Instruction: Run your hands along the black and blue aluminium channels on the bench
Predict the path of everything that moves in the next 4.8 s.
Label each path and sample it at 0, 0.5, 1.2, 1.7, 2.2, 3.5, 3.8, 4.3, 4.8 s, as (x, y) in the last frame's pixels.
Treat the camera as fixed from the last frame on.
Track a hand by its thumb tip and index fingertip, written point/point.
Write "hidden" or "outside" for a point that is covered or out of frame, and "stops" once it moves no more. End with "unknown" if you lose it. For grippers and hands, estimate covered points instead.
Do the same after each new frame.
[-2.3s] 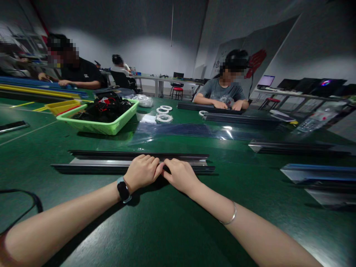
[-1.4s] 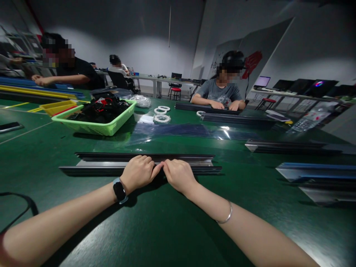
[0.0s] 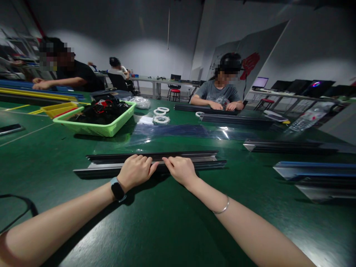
black aluminium channel: (152, 164) (158, 164) (167, 163) (168, 164) (169, 164) (183, 163) (187, 162) (189, 163) (194, 162)
right hand: (165, 160)/(171, 166) (164, 164)/(167, 167) (172, 157)/(178, 162) (174, 157)/(178, 164) (162, 162)/(168, 167) (167, 160)/(172, 165) (173, 157)/(177, 164) (165, 161)/(170, 167) (175, 156)/(178, 163)

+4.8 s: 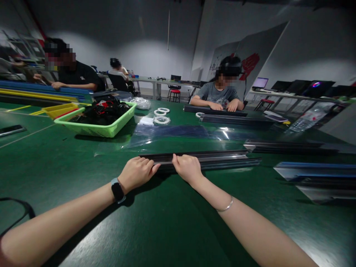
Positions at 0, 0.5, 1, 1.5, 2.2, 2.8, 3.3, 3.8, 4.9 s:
black aluminium channel: (195, 162) (194, 162) (198, 163) (199, 162) (210, 162) (211, 162) (214, 161) (220, 158) (278, 155)
left hand: (158, 167)/(150, 169) (158, 168)/(150, 170) (157, 166)/(151, 168) (159, 168)/(151, 171) (157, 174)/(161, 170) (157, 177)/(160, 176) (161, 178)/(170, 171) (156, 168)/(159, 158) (156, 165)/(157, 155)
right hand: (176, 157)/(179, 164) (164, 163)/(169, 168) (173, 159)/(175, 165) (165, 163)/(170, 168) (175, 159)/(178, 165) (165, 164)/(169, 169) (163, 164)/(170, 166) (180, 153)/(185, 156) (256, 155)/(273, 156)

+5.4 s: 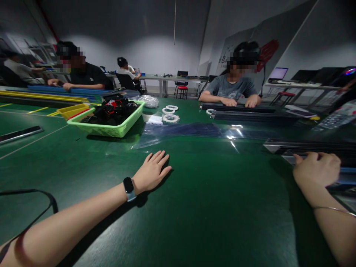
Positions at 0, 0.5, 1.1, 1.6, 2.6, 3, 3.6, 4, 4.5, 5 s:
black aluminium channel: (328, 162) (354, 163) stops
black aluminium channel: (313, 149) (313, 149) (325, 148) (338, 146) (241, 168) (222, 179) (217, 178) (208, 191) (205, 230) (209, 231)

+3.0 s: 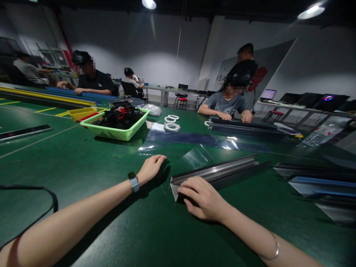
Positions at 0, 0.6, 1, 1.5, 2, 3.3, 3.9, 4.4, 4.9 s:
black aluminium channel: (218, 175) (213, 180) (206, 189) (204, 222) (206, 225) stops
clear plastic film sheet: (192, 161) (192, 161) (192, 161) (192, 161) (186, 161) (191, 152) (197, 191) (196, 219) (196, 237)
left hand: (164, 157)/(168, 158) (167, 164)/(170, 164) (169, 172)/(167, 168) (170, 168)/(167, 167) (169, 164)/(171, 165) (155, 154)/(155, 156) (162, 223)/(174, 220) (147, 264)/(162, 253) outside
right hand: (190, 201)/(179, 190) (224, 170)/(220, 163) (216, 178)/(213, 170) (215, 214)/(215, 197) (177, 190)/(172, 167) (238, 156)/(242, 147) (215, 189)/(205, 184) (223, 242)/(213, 218) outside/(205, 220)

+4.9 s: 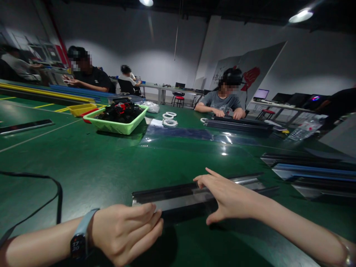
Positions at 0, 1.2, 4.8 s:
black aluminium channel: (202, 199) (202, 158) (194, 155)
clear plastic film sheet: (192, 200) (197, 153) (190, 151)
black smartphone: (27, 127) (27, 127) (18, 122)
left hand: (153, 235)/(164, 226) (163, 156)/(163, 147) (21, 131)/outside
right hand: (211, 227)/(199, 190) (191, 162)/(192, 155) (190, 155)/(191, 148)

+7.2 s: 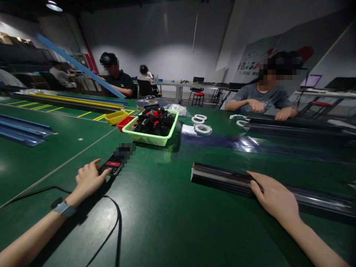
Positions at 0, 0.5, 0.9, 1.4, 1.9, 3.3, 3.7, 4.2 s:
black smartphone: (116, 161) (118, 160) (119, 160) (119, 160) (117, 161) (124, 173) stops
right hand: (252, 183)/(250, 171) (239, 187)/(238, 177) (219, 178)/(216, 171) (219, 181)/(217, 178) (219, 182)/(217, 179) (217, 181)/(215, 177) stops

